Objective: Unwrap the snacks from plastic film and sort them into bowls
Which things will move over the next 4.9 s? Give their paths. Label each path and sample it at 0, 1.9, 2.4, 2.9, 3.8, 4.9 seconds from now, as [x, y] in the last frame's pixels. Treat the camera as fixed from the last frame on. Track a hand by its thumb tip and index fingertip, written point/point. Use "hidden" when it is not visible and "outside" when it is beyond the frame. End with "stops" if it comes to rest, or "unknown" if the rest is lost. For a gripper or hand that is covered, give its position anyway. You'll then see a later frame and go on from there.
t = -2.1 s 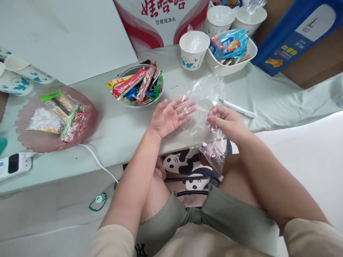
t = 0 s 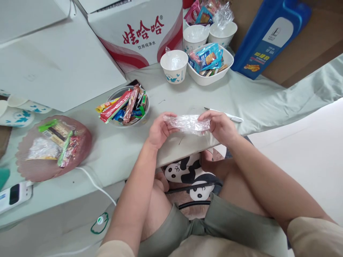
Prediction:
clear bowl of colorful snacks: [126, 105] [126, 105] [126, 105] [126, 105] [181, 89] [192, 84]
left hand: [169, 115]/[173, 116] [176, 72]/[181, 69] [173, 53]/[176, 55] [86, 110]/[83, 106] [160, 88]/[159, 88] [160, 94]/[163, 96]
right hand: [205, 117]/[200, 121] [189, 99]/[186, 101] [191, 99]/[186, 101] [173, 115]/[170, 114] [201, 90]/[202, 87] [226, 72]/[227, 62]

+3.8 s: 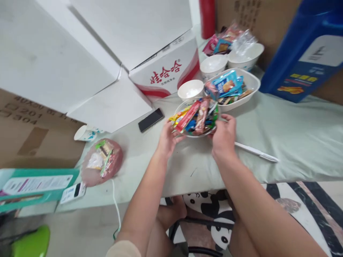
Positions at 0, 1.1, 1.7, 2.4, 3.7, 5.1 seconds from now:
clear bowl of colorful snacks: [197, 118] [206, 113] stops
pink scalloped dish: [102, 163] [102, 163] [102, 163] [129, 155] [151, 158] [151, 158]
small yellow snack packets: [95, 161] [95, 161] [95, 161] [113, 160] [113, 157] [108, 155]
clear plastic film wrapper: [95, 161] [95, 161] [95, 161] [113, 159] [112, 156] [107, 154]
film-wrapped red and green snack bunch: [108, 156] [108, 156] [108, 156] [134, 157] [110, 138] [100, 150]
white paper bowl with blue print: [99, 132] [99, 132] [99, 132] [99, 132] [99, 132] [97, 108]
left hand: [173, 122]/[175, 120] [172, 129]/[177, 127] [89, 177]/[96, 174] [102, 175]/[99, 172] [92, 168]/[98, 168] [91, 171]/[89, 172]
right hand: [217, 121]/[220, 115] [242, 110]/[243, 98] [132, 171]/[125, 166] [135, 168]/[127, 165] [97, 153]/[104, 146] [101, 137]/[97, 130]

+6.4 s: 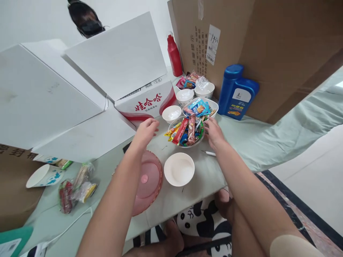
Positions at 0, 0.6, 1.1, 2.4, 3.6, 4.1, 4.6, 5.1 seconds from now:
clear bowl of colorful snacks: [187, 132] [187, 132] [187, 132] [184, 123] stops
small yellow snack packets: [86, 192] [86, 192] [86, 192] [86, 192] [86, 192] [88, 196] [78, 185] [141, 211]
clear plastic film wrapper: [84, 191] [84, 191] [84, 191] [84, 191] [84, 191] [87, 196] [79, 184] [141, 208]
left hand: [159, 124]/[158, 127] [169, 112]/[166, 113] [162, 113]/[161, 114] [118, 200]/[125, 206] [100, 198]/[102, 196] [75, 221]/[80, 221] [56, 228]/[73, 222] [139, 218]/[142, 197]
right hand: [204, 120]/[205, 115] [208, 117]/[205, 114] [208, 114]/[203, 113] [185, 141]/[187, 136] [167, 172]/[170, 166] [96, 201]/[89, 191] [74, 198]/[82, 186] [192, 183]/[189, 168]

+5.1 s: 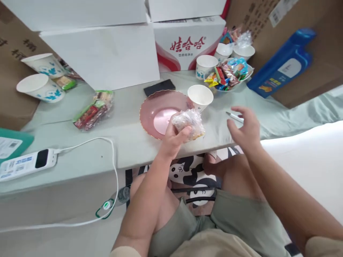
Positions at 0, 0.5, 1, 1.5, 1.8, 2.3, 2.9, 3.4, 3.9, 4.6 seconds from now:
small yellow snack packets: [189, 124] [212, 129] [219, 119] [222, 119] [224, 121] [222, 123] [230, 125] [228, 125] stops
clear plastic film wrapper: [189, 122] [213, 128] [220, 118] [223, 117] [228, 123] [231, 124] [227, 123] [228, 124] [232, 126] [232, 132]
white utility knife: [236, 118] [252, 110] [226, 123] [238, 117] stops
left hand: [192, 125]/[186, 117] [218, 129]/[208, 123] [220, 117]/[216, 117] [219, 112]/[215, 112] [230, 123]/[220, 115] [218, 124]/[211, 116] [210, 120]/[209, 123] [220, 127]/[218, 117] [219, 118]/[219, 121] [220, 142]/[216, 146]
right hand: [228, 121]/[227, 109] [247, 118]/[243, 121] [229, 126]/[227, 136] [243, 122]/[238, 114] [230, 126]/[225, 120] [247, 131]/[241, 129] [246, 129]/[239, 129] [235, 130]/[229, 122] [245, 122]/[237, 122] [242, 140]/[237, 145]

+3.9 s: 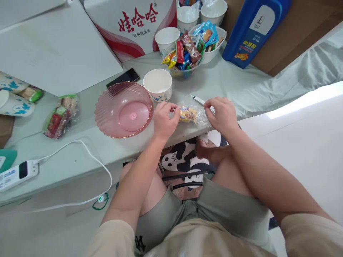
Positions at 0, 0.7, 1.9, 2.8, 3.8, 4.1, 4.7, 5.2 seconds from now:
small yellow snack packets: [188, 114] [186, 116] [183, 116] [224, 90] [197, 34] stops
clear plastic film wrapper: [192, 115] [189, 122] [180, 130] [192, 118] [191, 112] [182, 120] [161, 142] [157, 132]
left hand: [176, 108]/[178, 112] [180, 135]/[178, 139] [164, 110]/[167, 112] [169, 101]/[169, 109] [170, 99]/[172, 107] [166, 113]/[167, 119] [128, 121]/[130, 127] [115, 116]/[112, 120]
right hand: [208, 108]/[203, 109] [203, 129]/[202, 135] [184, 122]/[178, 110] [223, 92]/[225, 87] [211, 80]/[218, 69] [200, 100]/[199, 94] [173, 121]/[176, 121] [183, 115]/[187, 116]

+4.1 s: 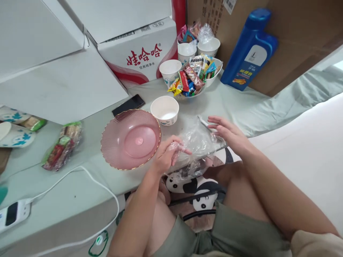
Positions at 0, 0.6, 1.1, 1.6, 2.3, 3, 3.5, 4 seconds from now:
clear plastic film wrapper: [197, 148] [176, 175] [172, 163] [196, 149] [197, 144] [202, 163] [185, 169] [193, 196]
left hand: [180, 143]/[181, 147] [144, 157]/[144, 160] [128, 151]/[125, 154] [166, 162]/[162, 153] [148, 158]/[149, 148] [138, 145]/[148, 160] [153, 164]/[148, 147] [168, 180]/[174, 159]
right hand: [212, 126]/[208, 118] [187, 149]/[189, 147] [197, 144]/[199, 142] [217, 133]/[221, 132] [233, 141]/[237, 138] [244, 161]/[248, 169] [243, 175]/[229, 186] [194, 190]/[189, 174]

